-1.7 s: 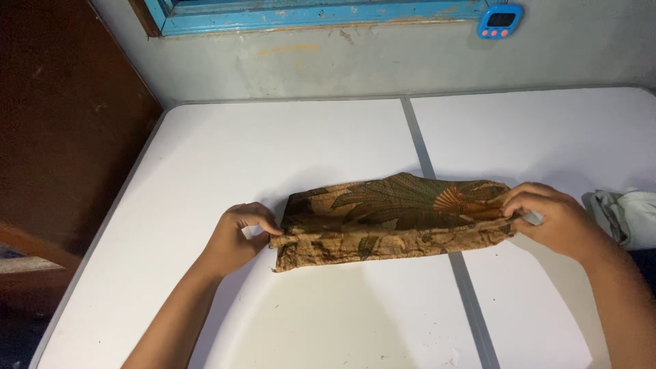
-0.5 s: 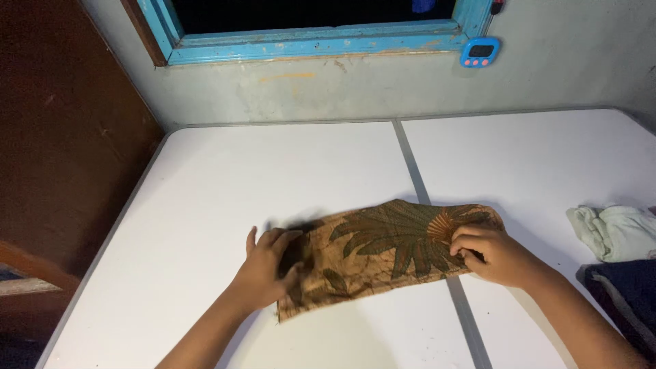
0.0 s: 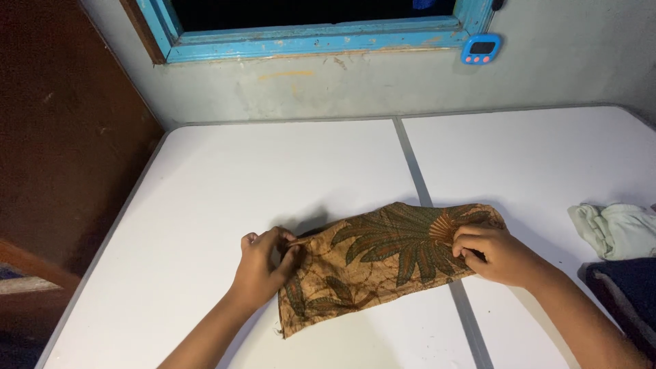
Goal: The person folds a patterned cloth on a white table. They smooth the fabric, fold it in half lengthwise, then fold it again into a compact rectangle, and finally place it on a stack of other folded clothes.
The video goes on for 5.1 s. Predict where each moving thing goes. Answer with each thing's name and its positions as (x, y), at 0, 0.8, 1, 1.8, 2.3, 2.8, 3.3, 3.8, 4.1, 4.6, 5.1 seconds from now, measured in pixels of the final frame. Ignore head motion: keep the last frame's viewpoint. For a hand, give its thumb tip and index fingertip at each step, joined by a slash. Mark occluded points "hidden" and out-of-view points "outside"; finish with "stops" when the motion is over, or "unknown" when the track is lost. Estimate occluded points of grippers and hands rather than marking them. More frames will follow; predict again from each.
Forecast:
brown leaf-patterned batik cloth: (384, 256) (398, 253) (399, 259) (395, 266) (394, 262) (397, 256) stops
left hand: (298, 252)/(293, 243) (355, 311)/(351, 257) (360, 322)/(352, 264) (354, 318)/(355, 263) (357, 303)/(358, 257) (359, 296)/(358, 252) stops
right hand: (469, 258)/(459, 258) (382, 281)/(358, 266) (375, 308)/(346, 264) (429, 270)/(418, 231) (427, 261)/(417, 224) (428, 255)/(419, 221) (429, 256)/(420, 222) (414, 273)/(395, 244) stops

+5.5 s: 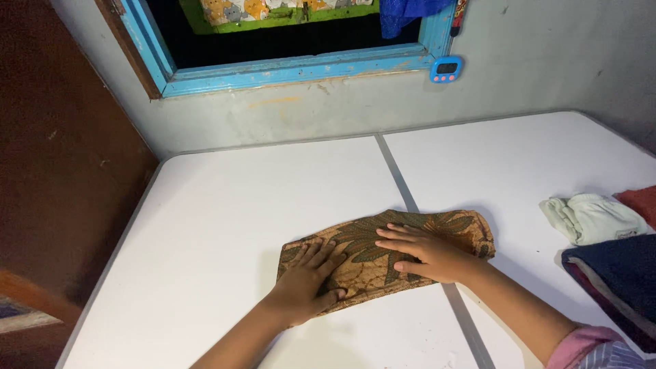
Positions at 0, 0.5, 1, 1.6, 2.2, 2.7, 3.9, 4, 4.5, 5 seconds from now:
left hand: (346, 292)/(343, 253) (331, 290)/(323, 243) (336, 302)/(328, 243) (365, 335)/(371, 287) (338, 283)/(346, 268) (302, 270)/(300, 260) (333, 299)/(335, 298) (332, 296)/(337, 279) (340, 296)/(340, 264) (339, 297)/(340, 266)
right hand: (396, 267)/(377, 244) (404, 249)/(393, 224) (405, 247)/(394, 223) (386, 264)/(365, 249) (399, 248)/(388, 224) (443, 221)/(447, 211) (442, 230)/(443, 222) (391, 239)/(384, 232) (356, 286)/(341, 254) (419, 219)/(415, 195)

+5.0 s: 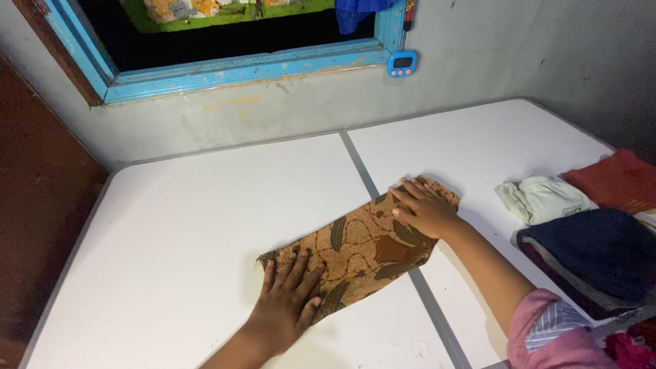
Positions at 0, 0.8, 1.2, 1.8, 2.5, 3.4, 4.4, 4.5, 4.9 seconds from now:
right hand: (397, 212)/(392, 188) (351, 281)/(331, 256) (387, 231)/(378, 207) (348, 288)/(325, 265) (375, 240)/(364, 217) (351, 284)/(330, 269) (387, 227)/(373, 207) (380, 234)/(364, 216) (370, 238)/(351, 228)

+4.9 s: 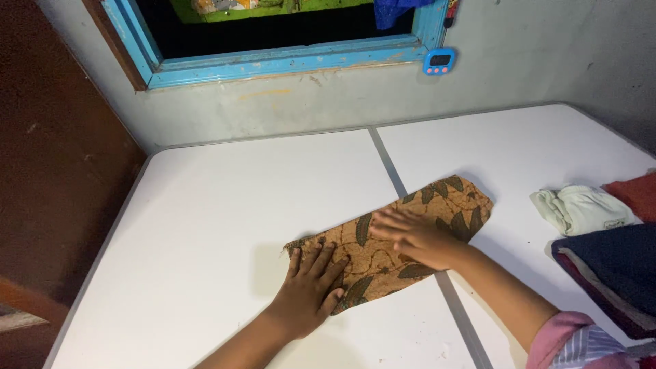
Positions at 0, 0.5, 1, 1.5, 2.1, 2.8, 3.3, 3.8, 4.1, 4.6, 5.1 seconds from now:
brown leaf-patterned batik cloth: (387, 248) (387, 248) (387, 249) (388, 245) (375, 246) (371, 253) (372, 251) (368, 250) (355, 251) (357, 261) (356, 266)
left hand: (340, 288)/(341, 261) (342, 290)/(344, 261) (341, 291)/(344, 261) (342, 287)/(343, 259) (338, 291)/(345, 265) (337, 279)/(324, 272) (333, 287)/(316, 232) (339, 293)/(351, 269) (329, 290)/(338, 276) (339, 279)/(340, 271) (335, 289)/(345, 263)
right hand: (390, 237)/(370, 226) (434, 197)/(445, 169) (459, 197)/(476, 195) (446, 199)/(457, 167) (352, 296)/(347, 243) (390, 236)/(376, 234) (351, 284)/(337, 254) (344, 306)/(347, 272) (368, 262)/(362, 222) (372, 278)/(381, 230) (368, 283)/(363, 230)

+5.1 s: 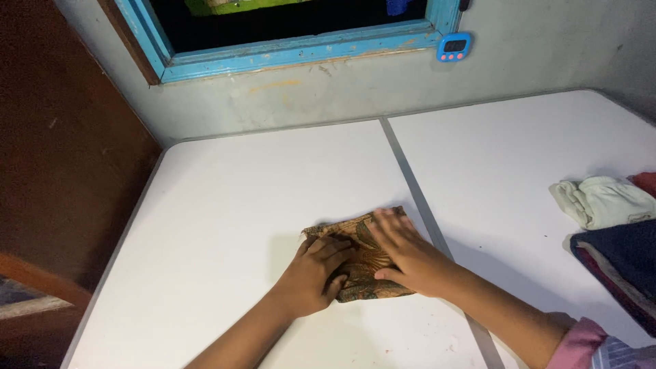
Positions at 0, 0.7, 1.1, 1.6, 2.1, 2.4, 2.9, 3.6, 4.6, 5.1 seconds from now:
brown leaf-patterned batik cloth: (364, 256) (370, 245) (352, 240) (345, 240) (347, 228) (351, 230) (350, 232) (346, 247) (351, 248) (353, 247)
left hand: (343, 279)/(353, 252) (362, 309)/(360, 271) (312, 254)/(315, 237) (368, 316)/(362, 281) (339, 280)/(335, 275) (347, 304)/(344, 271) (317, 257)/(328, 265) (343, 258)/(327, 241) (324, 255)/(308, 224) (351, 293)/(350, 252)
right hand: (376, 272)/(372, 219) (383, 265)/(371, 227) (387, 240)/(384, 240) (386, 238)/(383, 235) (395, 220)/(394, 226) (396, 220)/(394, 224) (407, 261)/(374, 225) (384, 239)/(376, 243) (381, 237)/(379, 206) (350, 295)/(334, 249)

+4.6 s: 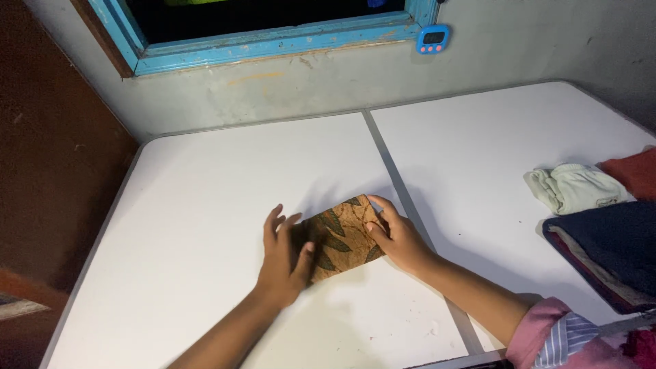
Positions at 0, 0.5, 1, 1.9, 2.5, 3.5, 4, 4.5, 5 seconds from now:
brown leaf-patterned batik cloth: (340, 238) (342, 238) (341, 245) (352, 262) (351, 250) (351, 248) (353, 248) (352, 266) (352, 274)
left hand: (314, 245)/(298, 215) (341, 283)/(340, 242) (345, 280)/(338, 242) (313, 243)/(315, 235) (336, 285)/(338, 275) (333, 274)/(336, 269) (327, 269)/(333, 261) (353, 304)/(348, 249) (331, 284)/(334, 263)
right hand: (370, 228)/(367, 197) (339, 284)/(324, 240) (346, 287)/(334, 231) (376, 231)/(372, 220) (378, 256)/(351, 228) (353, 283)/(352, 233) (356, 280)/(356, 236) (375, 276)/(358, 253) (375, 313)/(352, 253)

